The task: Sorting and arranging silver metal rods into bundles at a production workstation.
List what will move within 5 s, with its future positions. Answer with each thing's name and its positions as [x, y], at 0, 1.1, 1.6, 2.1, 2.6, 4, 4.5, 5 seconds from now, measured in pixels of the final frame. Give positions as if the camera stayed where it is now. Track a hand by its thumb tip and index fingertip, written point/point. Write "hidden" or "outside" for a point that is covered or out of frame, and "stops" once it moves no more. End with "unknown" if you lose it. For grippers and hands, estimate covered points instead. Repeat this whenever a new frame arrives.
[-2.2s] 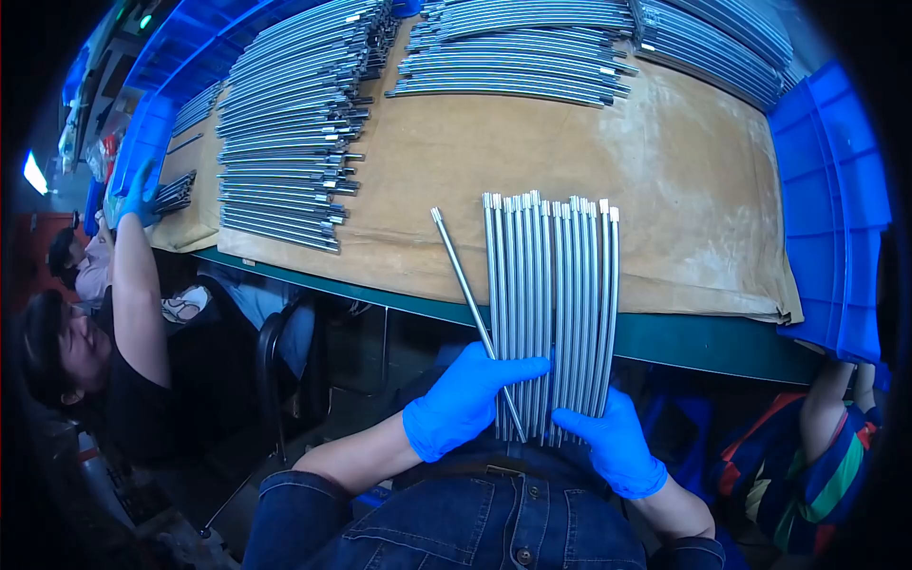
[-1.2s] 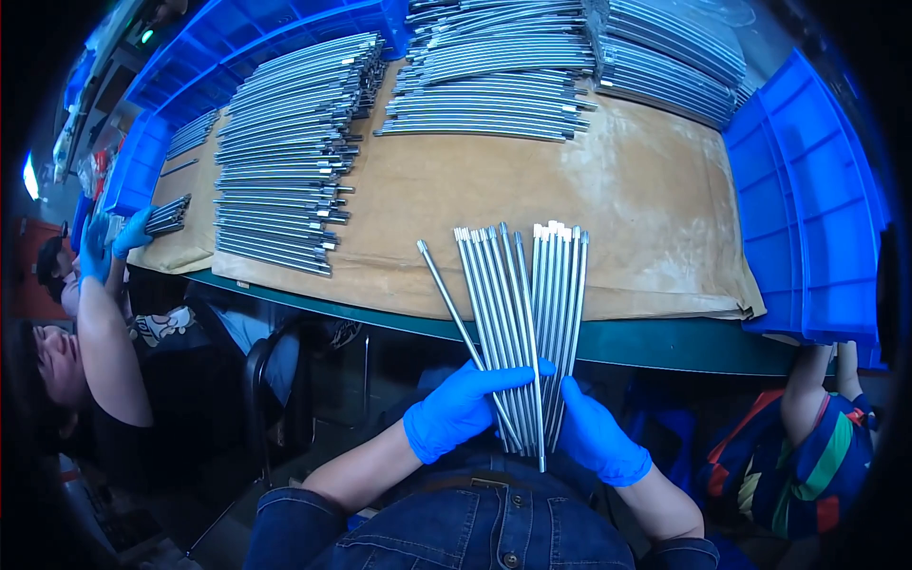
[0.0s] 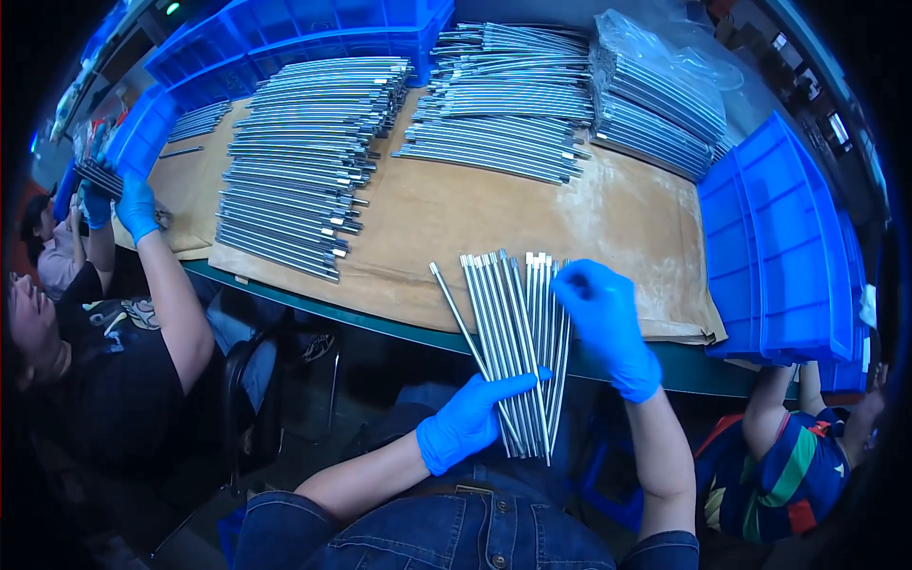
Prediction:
left hand: [532, 381]/[542, 362] [524, 377]/[537, 360] [526, 380]/[539, 363] [520, 378]/[533, 364] [503, 376]/[516, 366] [492, 376]/[506, 364] [488, 381]/[505, 364] [491, 386]/[500, 365]
right hand: [559, 285]/[563, 282] [514, 298]/[522, 295] [633, 282]/[637, 274] [555, 429]/[541, 425] [520, 430]/[498, 412] [530, 438]/[509, 413] [521, 437]/[507, 416] [528, 435]/[509, 416]

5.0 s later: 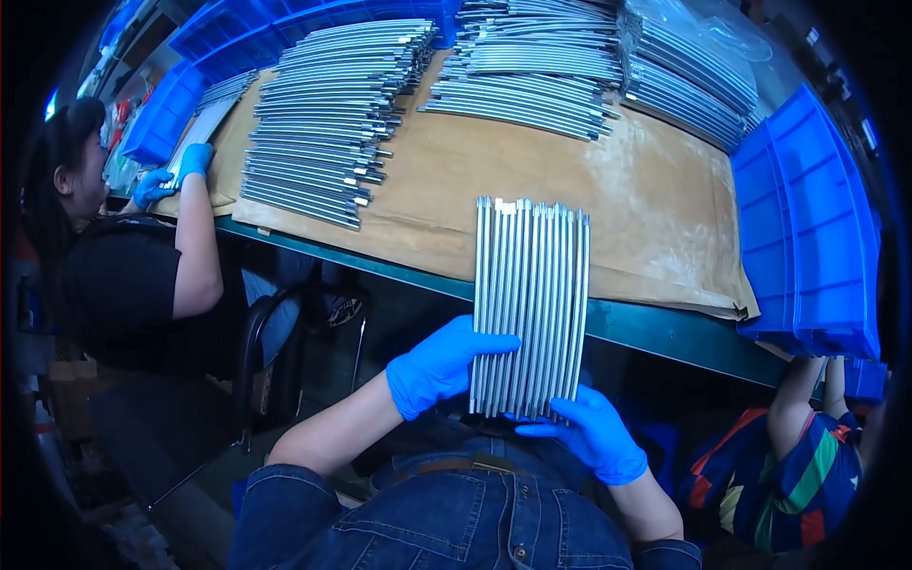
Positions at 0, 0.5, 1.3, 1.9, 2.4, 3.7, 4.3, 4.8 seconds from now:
left hand: [516, 343]/[528, 324] [520, 341]/[529, 324] [506, 336]/[522, 321] [514, 328]/[528, 322] [515, 353]/[524, 336] [506, 358]/[523, 342] stops
right hand: [551, 401]/[533, 380] [543, 404]/[534, 381] [535, 411]/[531, 379] [536, 391]/[494, 367] [531, 395]/[497, 362] [551, 397]/[534, 375] [532, 403]/[529, 371] [530, 405]/[529, 371]

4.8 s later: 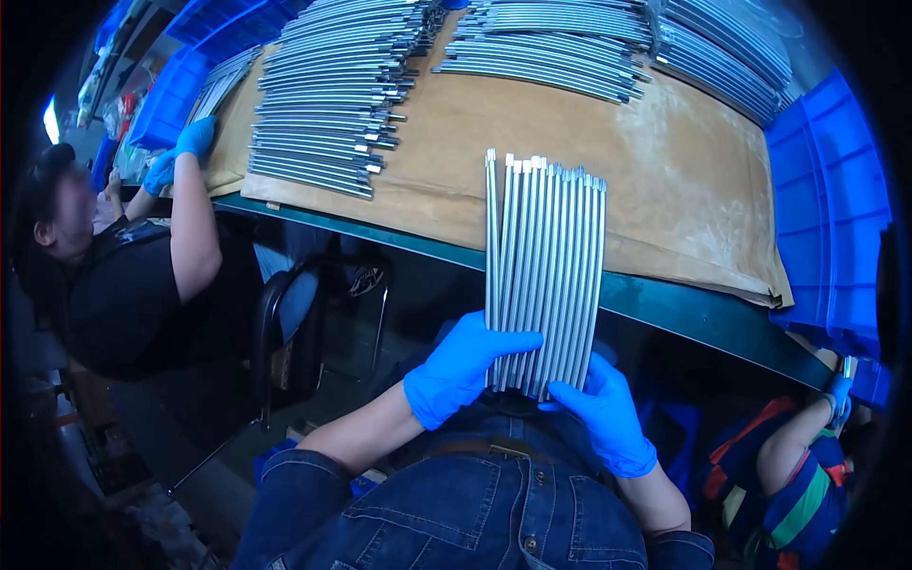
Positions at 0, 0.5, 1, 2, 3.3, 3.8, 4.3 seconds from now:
bundle of silver metal rods: [543, 276] [546, 277] [550, 277] [479, 33] [428, 130] [471, 88] [448, 114]
left hand: [537, 338]/[542, 316] [541, 340]/[548, 318] [557, 335]/[577, 319] [391, 50]/[503, 59] [385, 121]/[442, 71] [460, 35]/[498, 9] [411, 102]/[489, 43]
right hand: [555, 386]/[554, 349] [559, 382]/[559, 346] [556, 367]/[535, 355] [468, 114]/[457, 85] [473, 197]/[470, 169] [483, 185]/[478, 156] [475, 193]/[472, 166]

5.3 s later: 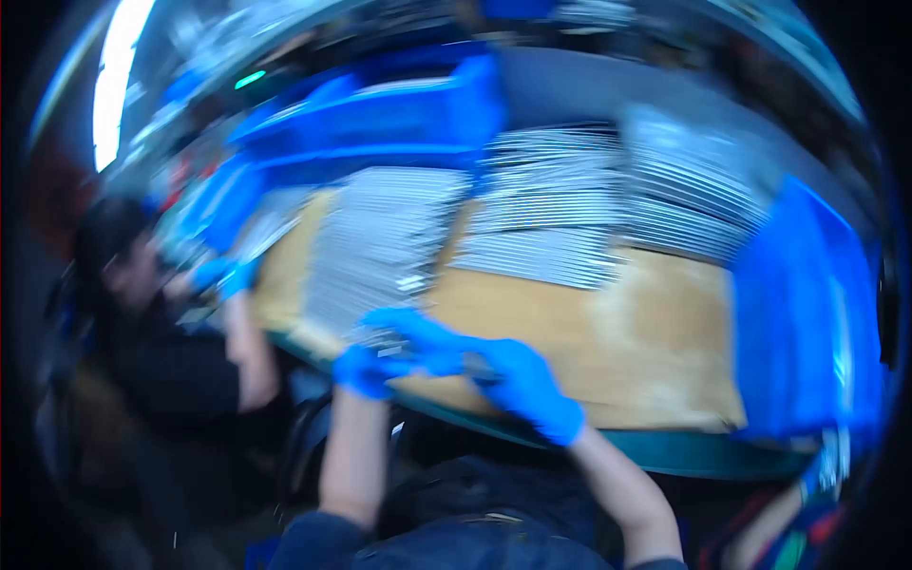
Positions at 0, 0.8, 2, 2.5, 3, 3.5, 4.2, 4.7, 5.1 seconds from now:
bundle of silver metal rods: [428, 356] [416, 321] [829, 315] hidden hidden hidden hidden hidden hidden
bundle of silver metal rods: hidden hidden hidden hidden hidden [531, 267] [534, 265] [529, 279] [520, 302]
left hand: [378, 359]/[394, 321] [374, 300]/[397, 253] [465, 329]/[487, 323] [478, 330]/[501, 322] [518, 340]/[533, 334] [544, 295]/[541, 258] [553, 291]/[552, 261] [528, 295]/[526, 265] [529, 319]/[533, 284]
right hand: [471, 375]/[460, 347] [438, 347]/[438, 327] [825, 323]/[828, 313] [826, 323]/[825, 309] [639, 260]/[625, 232] [559, 235]/[560, 191] [546, 241]/[559, 205] [542, 270]/[551, 244] [539, 318]/[542, 288]

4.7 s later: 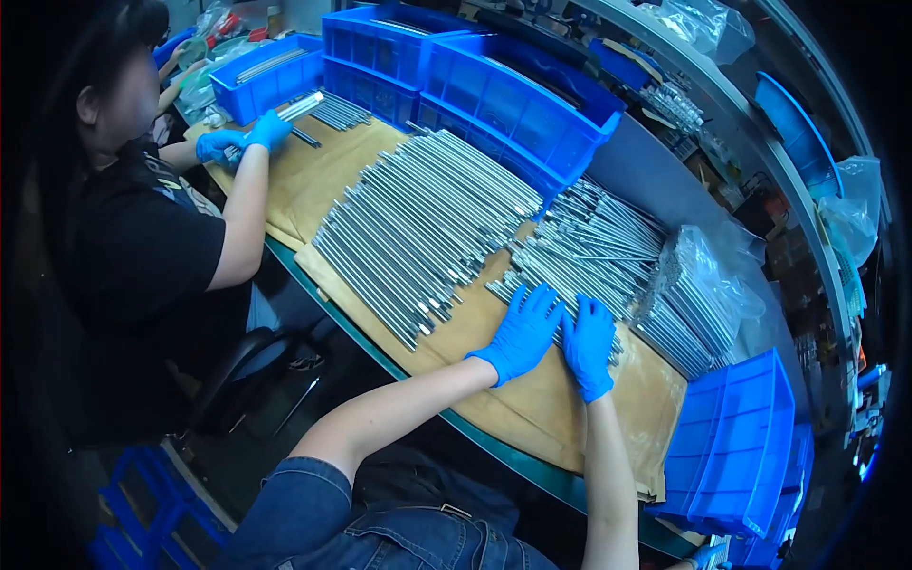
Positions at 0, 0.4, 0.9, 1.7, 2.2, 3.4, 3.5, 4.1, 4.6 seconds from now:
bundle of silver metal rods: [553, 316] [541, 333] [538, 335] [526, 356] [523, 365] [522, 371] [526, 373] [553, 335] [580, 357]
left hand: [547, 330]/[559, 305] [542, 351]/[561, 325] [539, 355]/[557, 332] [528, 398]/[541, 370] [525, 400]/[536, 380] [517, 402]/[522, 395] [519, 402]/[523, 394] [525, 365]/[531, 345] [585, 397]/[614, 330]
right hand: [566, 315]/[583, 298] [549, 354]/[563, 331] [550, 373]/[560, 338] [540, 385]/[547, 367] [528, 382]/[543, 369] [532, 377]/[538, 371] [532, 377]/[538, 370] [558, 363]/[565, 349] [525, 391]/[526, 368]

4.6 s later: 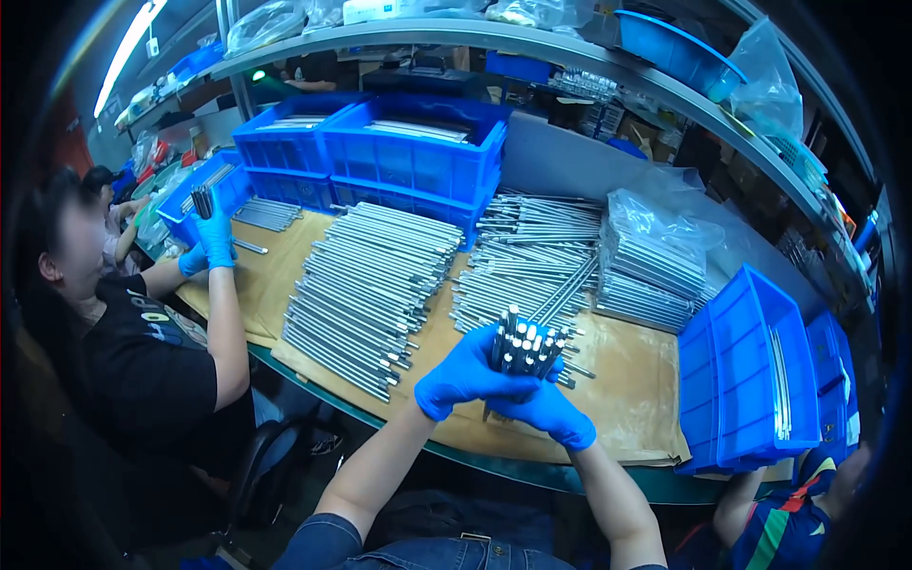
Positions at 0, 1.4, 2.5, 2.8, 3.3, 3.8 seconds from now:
bundle of silver metal rods: [522, 359] [480, 422] [508, 364] [503, 441] [511, 477] [498, 477]
left hand: [527, 394]/[540, 323] [512, 442]/[532, 409] [536, 358]/[539, 346] [511, 368]/[518, 375] [523, 487]/[530, 495] [500, 491]/[507, 492]
right hand: [489, 406]/[484, 386] [530, 281]/[538, 252] [481, 425]/[478, 405] [505, 483]/[485, 470] [493, 518]/[485, 507] [486, 522]/[473, 506]

